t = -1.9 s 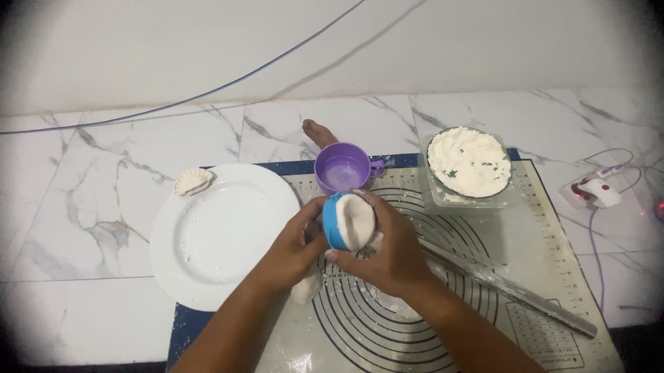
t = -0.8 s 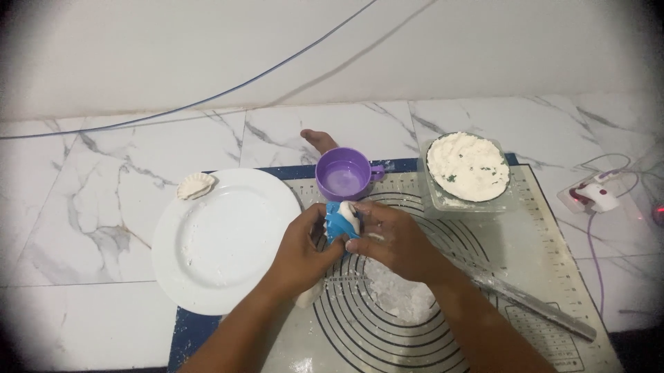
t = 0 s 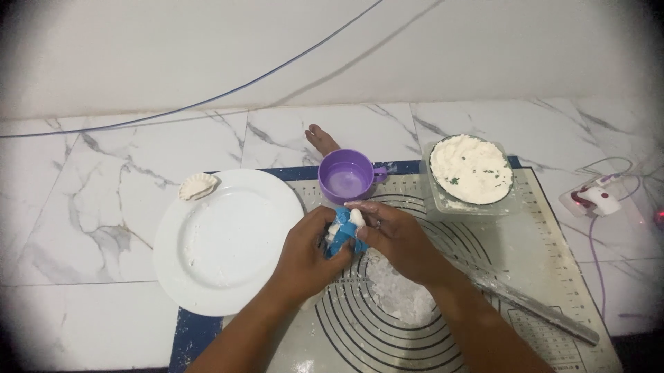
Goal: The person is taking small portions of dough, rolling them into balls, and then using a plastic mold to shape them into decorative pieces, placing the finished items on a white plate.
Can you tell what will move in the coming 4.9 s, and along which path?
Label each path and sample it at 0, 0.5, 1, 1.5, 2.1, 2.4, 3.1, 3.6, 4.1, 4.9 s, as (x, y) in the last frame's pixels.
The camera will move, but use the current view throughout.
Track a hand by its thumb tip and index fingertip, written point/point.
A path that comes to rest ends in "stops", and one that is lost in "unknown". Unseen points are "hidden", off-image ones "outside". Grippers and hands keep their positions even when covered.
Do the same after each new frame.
blue plastic dumpling mold: (342, 232) (336, 219) (313, 211) (335, 239) (340, 239) (336, 236) (320, 222) (322, 231) (347, 255) (331, 231)
white dough dumpling: (348, 225) (344, 217) (318, 207) hidden hidden hidden (324, 216) (324, 227) hidden hidden
dough trimmings: (357, 218) (370, 212) (354, 234) (364, 256) (361, 252) (357, 253) (349, 257) (351, 265) stops
left hand: (351, 245)/(349, 224) (344, 238)/(339, 211) (310, 217)/(316, 200) (334, 247)/(343, 227) (339, 247)/(345, 226) (335, 244)/(342, 224) (314, 222)/(320, 211) (311, 231)/(325, 217) (337, 265)/(358, 237) (330, 234)/(340, 222)
right hand: (361, 228)/(352, 209) (366, 218)/(358, 199) (353, 247)/(349, 225) (341, 279)/(336, 212) (350, 273)/(349, 220) (345, 270)/(348, 221) (346, 253)/(348, 239) (361, 260)/(355, 252) (344, 289)/(340, 224) (344, 252)/(345, 230)

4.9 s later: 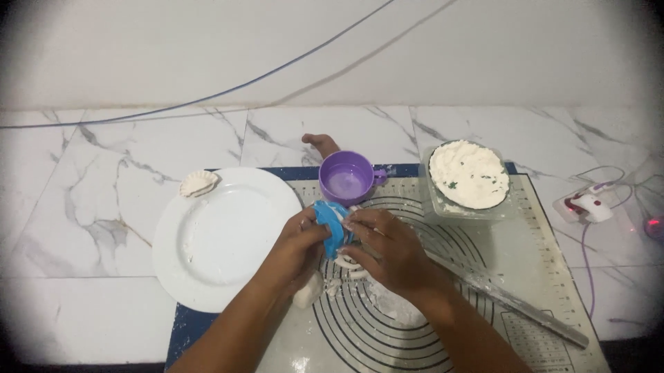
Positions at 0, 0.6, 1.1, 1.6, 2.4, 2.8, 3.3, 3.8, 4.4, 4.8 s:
blue plastic dumpling mold: (332, 227) (330, 217) (311, 203) (337, 221) (353, 208) (360, 205) (359, 209) (355, 194) stops
white dough dumpling: hidden (335, 212) (319, 201) (341, 217) (354, 210) (349, 210) (347, 212) (354, 210) (359, 214) (360, 215)
left hand: (332, 229)/(341, 218) (327, 216)/(331, 210) (305, 200)/(309, 197) (333, 226)/(340, 214) (356, 235)/(350, 227) (332, 217)/(340, 207) (326, 216)/(343, 202) (339, 223)/(347, 208) (339, 227)/(349, 215) (340, 227)/(351, 216)
right hand: (344, 248)/(346, 226) (345, 242)/(345, 231) (362, 256)/(370, 256) (368, 224)/(365, 226) (364, 226)/(367, 208) (386, 202)/(378, 196) (388, 196)/(375, 184) (351, 224)/(366, 195) (349, 230)/(367, 201) (350, 229)/(368, 202)

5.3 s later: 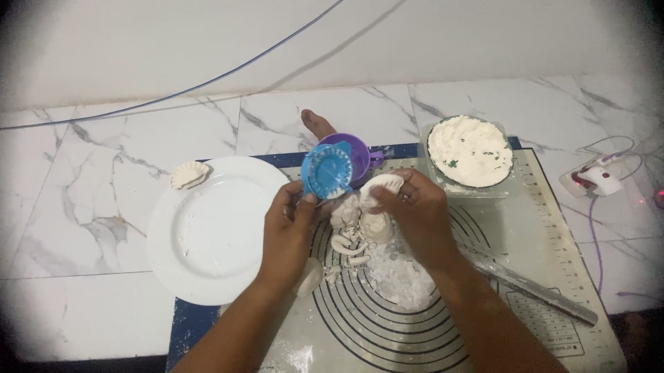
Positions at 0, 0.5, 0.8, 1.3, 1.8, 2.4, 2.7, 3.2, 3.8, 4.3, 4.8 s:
blue plastic dumpling mold: (327, 171) (295, 157) (295, 156) (152, 129) (150, 137) (246, 130) (276, 138) (292, 149) (298, 151) stops
white dough dumpling: (380, 190) (358, 214) (346, 242) (314, 237) (226, 159) (214, 162) (205, 163) stops
left hand: (309, 199)/(314, 186) (284, 179)/(289, 168) (283, 178)/(286, 166) (159, 156)/(153, 148) (155, 160)/(153, 154) (233, 156)/(237, 142) (268, 163)/(270, 151) (288, 178)/(286, 164) (291, 181)/(289, 166) (295, 182)/(294, 166) (295, 182)/(294, 168)
right hand: (374, 191)/(382, 180) (364, 233)/(362, 199) (362, 251)/(355, 229) (335, 241)/(330, 215) (242, 166)/(238, 146) (364, 237)/(360, 221) (349, 290)/(333, 257) (368, 288)/(354, 275) (349, 273)/(334, 248) (348, 294)/(347, 243) (353, 289)/(353, 252)

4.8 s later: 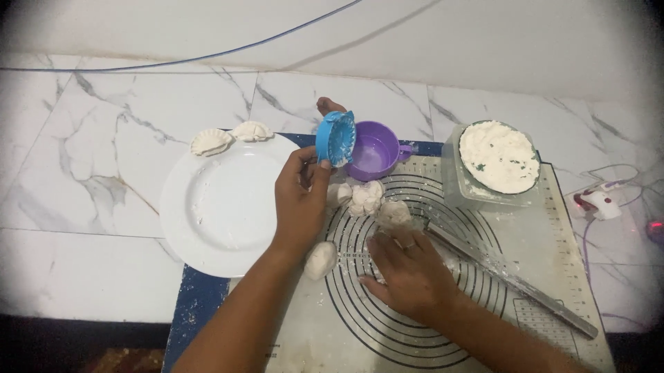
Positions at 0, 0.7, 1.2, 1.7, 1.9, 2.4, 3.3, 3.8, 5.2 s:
right hand: (365, 279)/(370, 243) (377, 273)/(387, 263) (386, 298)/(411, 237) (355, 259)/(375, 239) (355, 249)/(372, 234) (368, 249)/(371, 243) (375, 280)/(387, 246) (376, 253)/(386, 250) (368, 255)/(384, 242)

